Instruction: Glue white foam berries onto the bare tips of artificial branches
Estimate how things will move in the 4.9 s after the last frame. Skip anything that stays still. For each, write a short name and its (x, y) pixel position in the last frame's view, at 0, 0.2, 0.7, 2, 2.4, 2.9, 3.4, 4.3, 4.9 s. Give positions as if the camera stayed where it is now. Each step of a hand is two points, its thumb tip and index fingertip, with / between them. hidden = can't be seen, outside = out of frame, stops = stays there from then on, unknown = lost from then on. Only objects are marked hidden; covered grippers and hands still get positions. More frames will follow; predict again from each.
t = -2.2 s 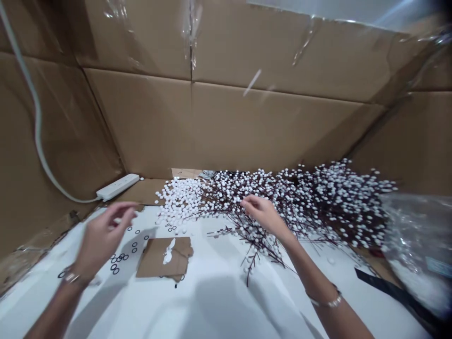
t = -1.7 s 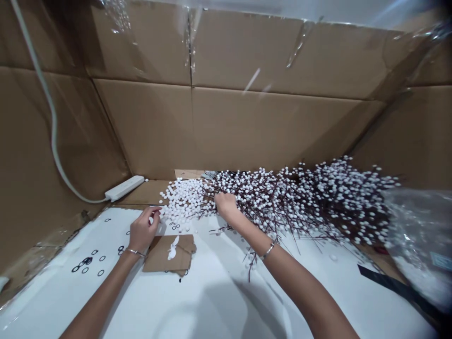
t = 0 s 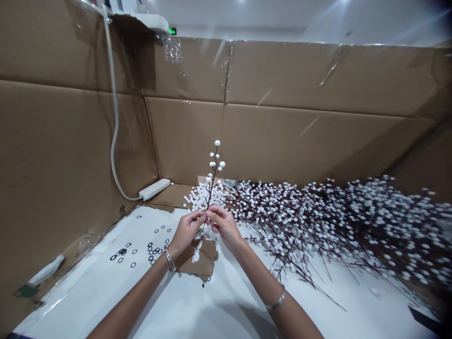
brown branch with white berries: (213, 177) (212, 178) (189, 179) (184, 183) (183, 184) (186, 180) stops
small cardboard glue applicator strip: (210, 251) (210, 251) (210, 251) (208, 249) (208, 241) (205, 204) (202, 206) (205, 206) (208, 250)
left hand: (207, 215)/(209, 219) (207, 215)/(209, 219) (189, 211)/(191, 212) (186, 212)/(188, 213) (186, 212)/(187, 214) (189, 212)/(191, 212) stops
right hand: (207, 213)/(208, 212) (207, 213)/(206, 211) (220, 208)/(219, 208) (211, 256)/(213, 249) (210, 241)/(216, 240) (207, 209)/(209, 209) (205, 212)/(206, 212) (209, 213)/(209, 213) (214, 248)/(212, 250)

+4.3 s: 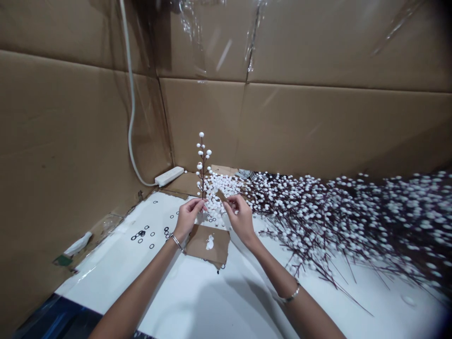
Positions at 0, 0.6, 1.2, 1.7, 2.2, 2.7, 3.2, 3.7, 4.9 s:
brown branch with white berries: (203, 168) (204, 170) (219, 167) (247, 149) (254, 143) stops
small cardboard glue applicator strip: (222, 196) (223, 239) stops
left hand: (204, 201)/(207, 201) (205, 202)/(208, 202) (219, 204)/(222, 206) (220, 186)/(222, 190) (218, 191)/(220, 189) (221, 187)/(221, 187) (233, 171)/(232, 164) (235, 168)/(234, 163) (239, 170)/(236, 167)
right hand: (227, 203)/(227, 203) (230, 238)/(227, 239) (229, 201)/(223, 199) (239, 181)/(236, 180) (249, 175)/(248, 176) (249, 174)/(248, 176) (246, 176)/(246, 177) (246, 177)/(248, 180) (245, 177)/(248, 181)

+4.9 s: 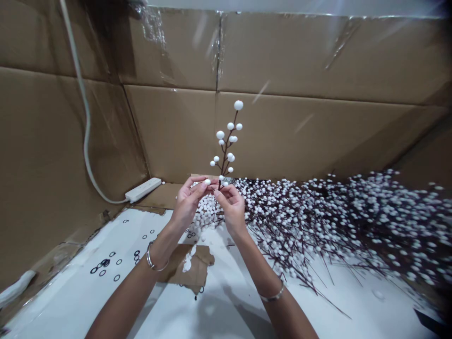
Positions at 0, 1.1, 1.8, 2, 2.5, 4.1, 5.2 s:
brown branch with white berries: (225, 153) (225, 155) (226, 155) (226, 154) (225, 155) hidden (150, 199)
right hand: (215, 191)/(220, 194) (215, 191)/(221, 195) (216, 191)/(218, 194) (217, 191)/(218, 194) (217, 190)/(218, 193) (216, 194)/(215, 190) (244, 197)/(251, 193)

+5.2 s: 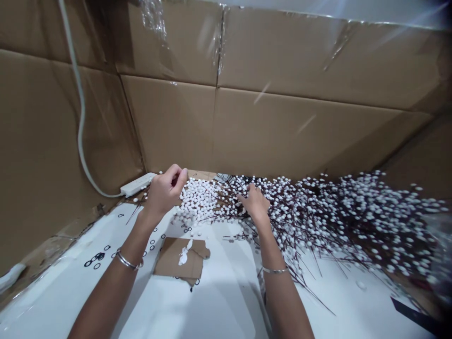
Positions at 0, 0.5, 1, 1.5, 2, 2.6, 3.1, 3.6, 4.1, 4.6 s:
brown branch with white berries: hidden hidden hidden hidden hidden (272, 169) (277, 168) (287, 164) (278, 172) (271, 172)
left hand: (187, 173)/(182, 184) (234, 239)/(233, 235) (245, 225)/(243, 229) (248, 232)/(242, 230) (212, 218)/(212, 210) (204, 201)/(205, 201) (203, 190)/(201, 196) (206, 192)/(203, 199) (206, 192)/(203, 200) (210, 196)/(206, 203)
right hand: (241, 194)/(247, 190) (247, 194)/(241, 196) (277, 226)/(268, 230) (300, 210)/(296, 211) (281, 184)/(282, 188) (269, 176)/(269, 181) (271, 181)/(269, 185) (278, 174)/(278, 176) (271, 172)/(274, 174) (265, 178)/(269, 174)

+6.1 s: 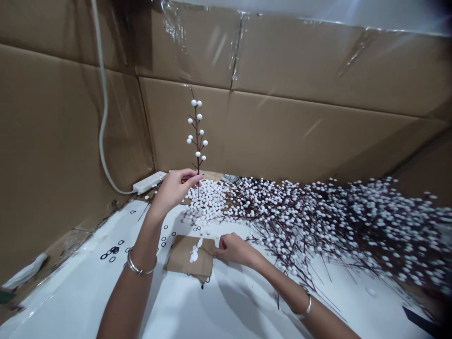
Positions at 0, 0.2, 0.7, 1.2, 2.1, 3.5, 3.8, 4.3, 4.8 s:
small cardboard glue applicator strip: (209, 248) (209, 248) (223, 203) (242, 174) (242, 173) (267, 163) (265, 165) (274, 162) (293, 158)
brown branch with white berries: (197, 137) (198, 137) (196, 135) (217, 135) (226, 140) (242, 151) (244, 152) (241, 150) (248, 160)
left hand: (202, 176)/(202, 183) (203, 176)/(203, 182) (203, 174)/(203, 179) (217, 177)/(215, 182) (223, 181)/(220, 184) (226, 189)/(223, 193) stops
right hand: (218, 252)/(222, 254) (217, 254)/(222, 255) (226, 210)/(229, 213) (239, 191)/(238, 187) (238, 191)/(236, 186) (262, 180)/(261, 178) (260, 181)/(259, 179) (266, 180)/(267, 178) (285, 177)/(287, 175)

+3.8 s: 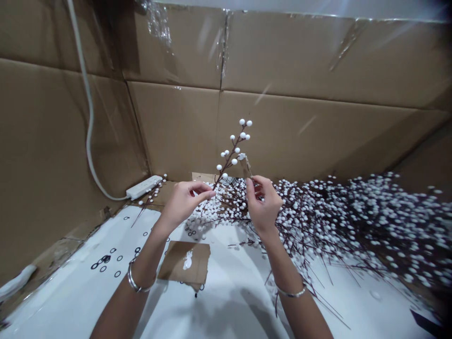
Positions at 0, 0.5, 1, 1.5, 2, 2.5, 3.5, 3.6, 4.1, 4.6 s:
small cardboard glue applicator strip: (246, 167) (256, 163) (275, 158) (268, 160) (266, 161) (274, 160) (285, 158) (285, 158) (275, 163) (205, 249)
brown branch with white berries: (232, 153) (229, 151) (237, 161) (240, 160) (240, 161) (237, 160) (244, 171) (244, 171) (236, 166) (224, 159)
left hand: (215, 192)/(213, 197) (215, 191)/(211, 195) (216, 193)/(211, 197) (218, 194)/(213, 198) (217, 194)/(212, 198) (214, 193)/(210, 198) (214, 198)/(209, 202) (214, 198)/(208, 202) (207, 194)/(202, 198) (200, 190)/(196, 193)
right hand: (250, 183)/(249, 180) (256, 181)/(258, 179) (275, 178)/(277, 176) (272, 177)/(272, 176) (270, 177)/(270, 175) (276, 177)/(277, 175) (287, 173)/(287, 173) (286, 173)/(287, 173) (276, 174)/(277, 177) (210, 248)/(214, 252)

